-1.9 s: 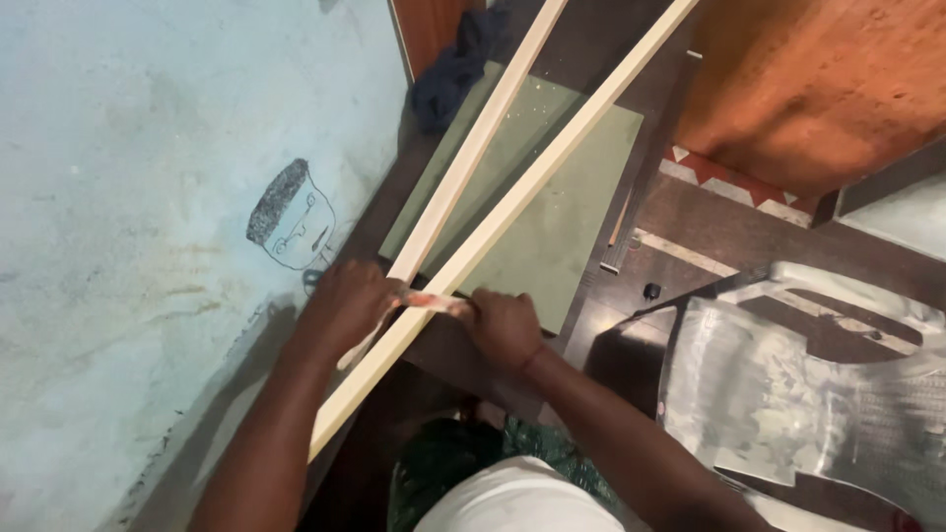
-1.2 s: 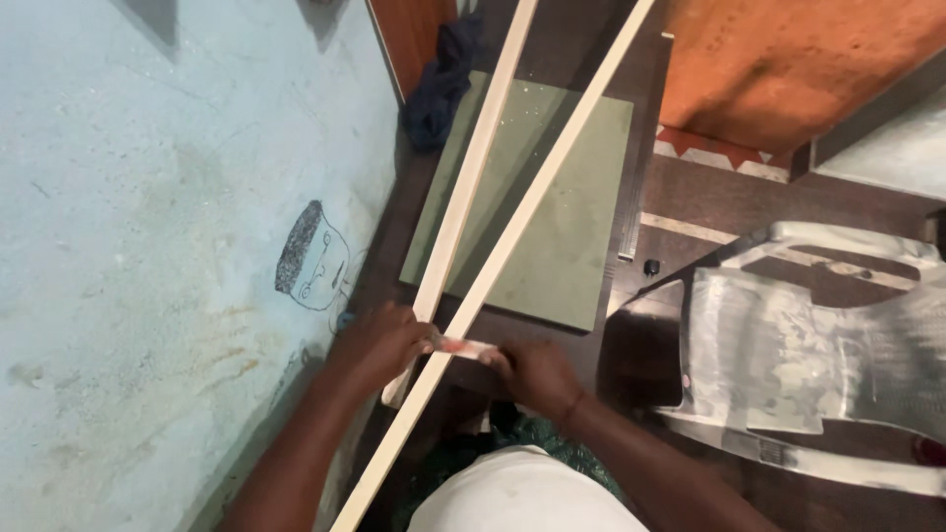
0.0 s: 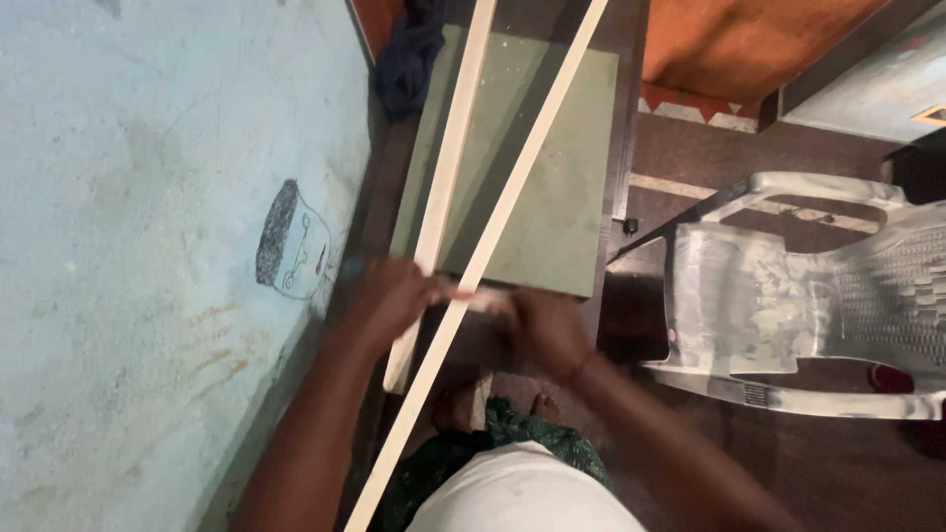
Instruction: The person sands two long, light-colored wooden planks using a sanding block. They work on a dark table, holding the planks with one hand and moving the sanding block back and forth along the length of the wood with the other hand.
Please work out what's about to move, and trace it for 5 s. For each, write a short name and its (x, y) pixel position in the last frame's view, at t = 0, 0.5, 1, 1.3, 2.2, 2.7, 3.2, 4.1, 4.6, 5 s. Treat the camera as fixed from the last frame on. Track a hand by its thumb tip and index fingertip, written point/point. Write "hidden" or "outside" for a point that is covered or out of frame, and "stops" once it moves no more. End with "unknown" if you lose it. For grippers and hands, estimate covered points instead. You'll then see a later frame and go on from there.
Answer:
blue and red hacksaw blade: (446, 291) (451, 247) (438, 291) (437, 317) (460, 263) (454, 300) (493, 190) (497, 196) (507, 132) (480, 224)
left hand: (437, 287)/(430, 301) (441, 255)/(444, 243) (424, 299)/(436, 279) (413, 324)/(426, 309) (431, 272)/(447, 248) (423, 301)/(442, 282) (473, 184)/(489, 182) (468, 197)/(485, 184) (485, 138)/(501, 126) (455, 227)/(473, 211)
right hand: (499, 309)/(511, 311) (499, 250)/(521, 260) (499, 303)/(501, 293) (507, 347)/(477, 317) (534, 274)/(494, 252) (520, 325)/(482, 295) (557, 214)/(526, 187) (561, 219)/(531, 193) (575, 162)/(540, 134) (561, 250)/(518, 220)

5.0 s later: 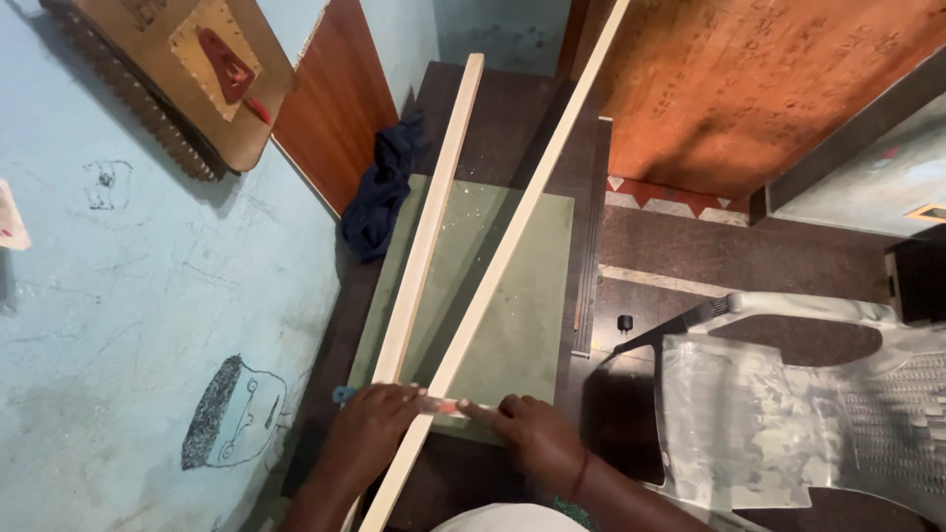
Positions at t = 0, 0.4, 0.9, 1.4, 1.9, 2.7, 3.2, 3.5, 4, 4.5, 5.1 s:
blue and red hacksaw blade: (430, 405) (476, 283) (430, 378) (454, 322) (460, 291) (476, 279) (487, 256) (474, 281) (499, 238) (513, 209) (521, 195)
left hand: (407, 408)/(425, 388) (456, 281)/(467, 270) (407, 384)/(427, 368) (431, 323)/(453, 311) (439, 295)/(460, 283) (453, 279)/(475, 269) (460, 256)/(488, 245) (453, 281)/(476, 267) (472, 236)/(498, 224) (484, 214)/(511, 202) (498, 194)/(521, 181)
right hand: (513, 429)/(466, 401) (540, 313)/(505, 287) (504, 398)/(462, 379) (507, 381)/(482, 344) (515, 325)/(484, 298) (529, 327)/(500, 290) (534, 302)/(511, 269) (531, 319)/(501, 290) (547, 283)/(523, 250) (564, 254)/(537, 227) (569, 242)/(543, 208)

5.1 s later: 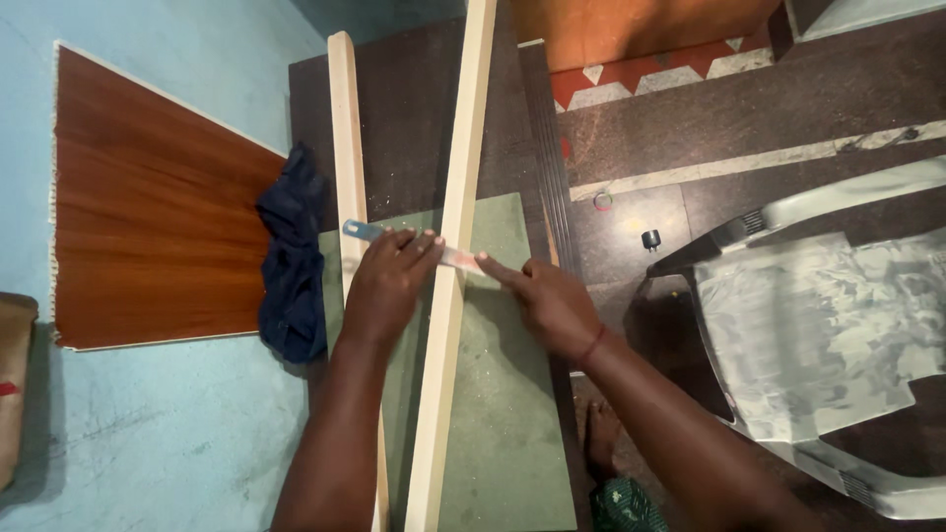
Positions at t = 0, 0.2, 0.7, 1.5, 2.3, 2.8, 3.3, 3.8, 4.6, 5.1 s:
blue and red hacksaw blade: (445, 256) (451, 277) (449, 249) (456, 279) (463, 271) (464, 146) (451, 228) (444, 315) (433, 464) (430, 501)
left hand: (416, 265)/(439, 241) (423, 286)/(445, 263) (421, 261)/(443, 236) (434, 288)/(451, 266) (431, 281)/(449, 256) (435, 151)/(447, 135) (419, 235)/(433, 230) (404, 348)/(407, 334) (400, 503)/(399, 486) outside
right hand: (522, 291)/(478, 264) (529, 310)/(485, 283) (528, 281)/(482, 250) (539, 314)/(493, 288) (537, 297)/(497, 269) (505, 150)/(520, 156) (495, 237)/(514, 248) (499, 203)/(488, 166) (465, 292)/(434, 258) (467, 312)/(432, 288)

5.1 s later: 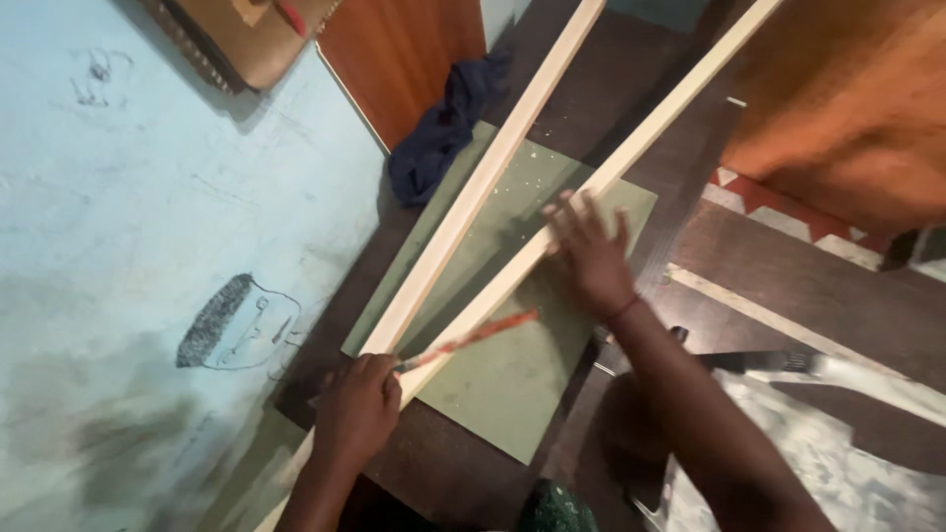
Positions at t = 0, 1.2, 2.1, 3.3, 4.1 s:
blue and red hacksaw blade: (438, 352) (529, 215) (587, 123) (595, 137) (592, 154)
long wide pale yellow wooden plank: (424, 366) (450, 296) (482, 301) (496, 305) (505, 318)
left hand: (393, 376)/(392, 361) (435, 344)/(429, 317) (489, 328)/(468, 308) (513, 358)/(502, 318) (523, 354)/(499, 313)
right hand: (557, 243)/(549, 204) (586, 261)/(591, 263) (600, 198)/(619, 181) (619, 202)/(622, 194) (628, 201)/(625, 206)

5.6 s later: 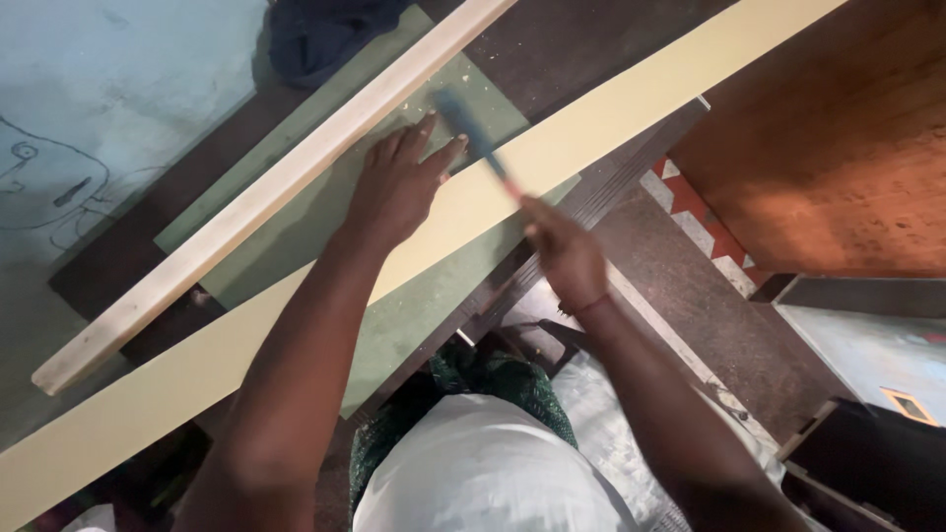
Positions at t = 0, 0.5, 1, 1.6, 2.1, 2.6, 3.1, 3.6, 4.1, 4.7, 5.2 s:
blue and red hacksaw blade: (500, 173) (453, 227) (454, 204) (585, 113) (527, 171) (679, 72) (601, 112) (775, 9) (630, 95) outside (679, 101)
left hand: (440, 176)/(460, 139) (433, 222)/(435, 187) (444, 215)/(447, 193) (586, 161)/(593, 93) (509, 207)/(518, 158) (672, 122)/(677, 68) (584, 162)/(597, 111) (756, 49)/outside (607, 140)/(629, 85) outside (673, 137)/(693, 86)
right hand: (525, 225)/(521, 197) (494, 289)/(486, 249) (503, 255)/(512, 230) (617, 185)/(611, 149) (567, 232)/(557, 200) (706, 144)/(707, 109) (636, 189)/(627, 162) (798, 68)/(796, 44) (667, 172)/(662, 132) (868, 19)/(865, 0) (702, 174)/(711, 137)

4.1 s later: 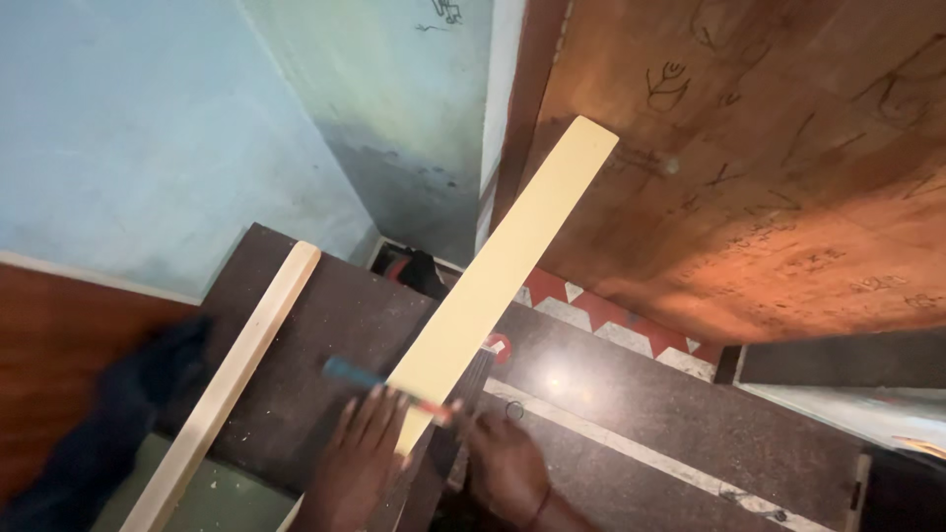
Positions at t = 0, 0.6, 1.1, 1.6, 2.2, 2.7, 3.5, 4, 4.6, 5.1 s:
blue and red hacksaw blade: (411, 400) (544, 194) (455, 389) (515, 202) (408, 384) (512, 215) (508, 221) (444, 342) (528, 224) (456, 340)
left hand: (406, 457)/(400, 400) (549, 225)/(538, 186) (459, 438)/(451, 385) (526, 224)/(516, 205) (402, 438)/(398, 393) (513, 244)/(506, 209) (510, 247)/(501, 218) (444, 376)/(441, 331) (527, 227)/(521, 219) (442, 382)/(444, 343)
right hand: (485, 451)/(460, 414) (592, 225)/(582, 209) (521, 434)/(509, 397) (567, 240)/(555, 222) (474, 443)/(462, 404) (557, 255)/(549, 239) (552, 254)/(550, 234) (499, 384)/(490, 368) (564, 250)/(565, 240) (513, 368)/(502, 353)

